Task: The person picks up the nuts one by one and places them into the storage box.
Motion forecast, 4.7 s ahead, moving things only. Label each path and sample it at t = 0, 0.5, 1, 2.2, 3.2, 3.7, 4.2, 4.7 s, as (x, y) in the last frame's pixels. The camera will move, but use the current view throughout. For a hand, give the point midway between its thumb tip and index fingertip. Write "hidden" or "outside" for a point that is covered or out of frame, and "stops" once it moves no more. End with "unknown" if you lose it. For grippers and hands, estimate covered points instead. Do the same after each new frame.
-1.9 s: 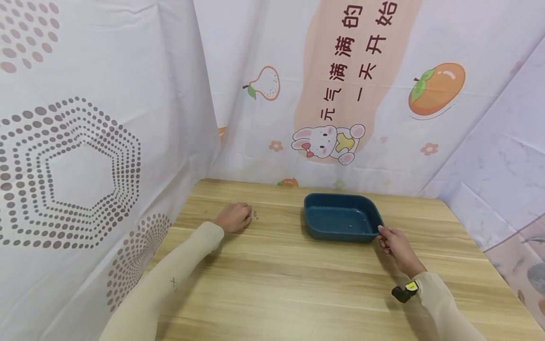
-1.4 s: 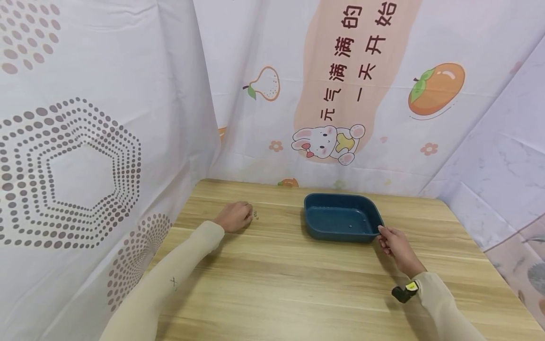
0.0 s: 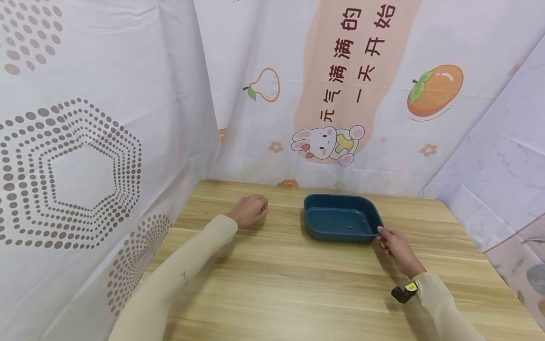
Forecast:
small silver metal nut: (265, 209) (270, 208) (277, 208) (286, 207) (298, 209) (301, 209) hidden hidden
left hand: (263, 211) (269, 210) (275, 209) (286, 210) (295, 211) (300, 212) (304, 217) (305, 217)

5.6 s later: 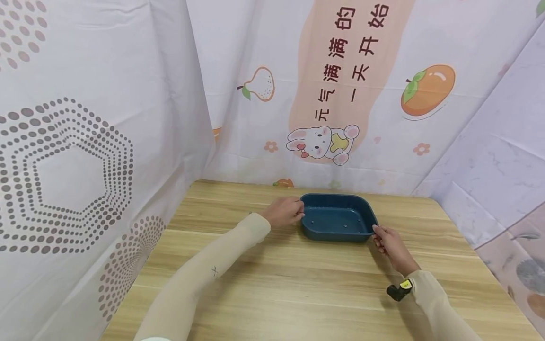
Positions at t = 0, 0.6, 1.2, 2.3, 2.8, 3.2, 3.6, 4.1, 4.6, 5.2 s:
left hand: (301, 216) (296, 214) (277, 211) (245, 216) (247, 217) (247, 219) (246, 219) stops

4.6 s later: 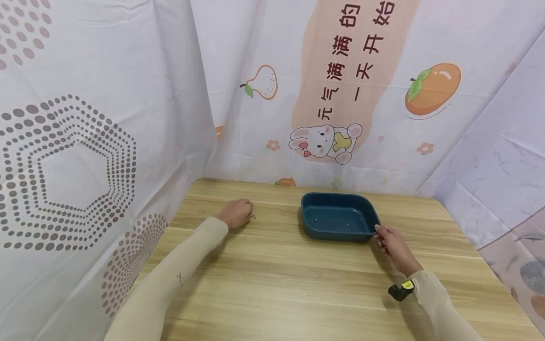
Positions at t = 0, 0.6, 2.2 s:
small silver metal nut: hidden (251, 212) (286, 207)
left hand: (247, 215) (247, 213) (286, 210)

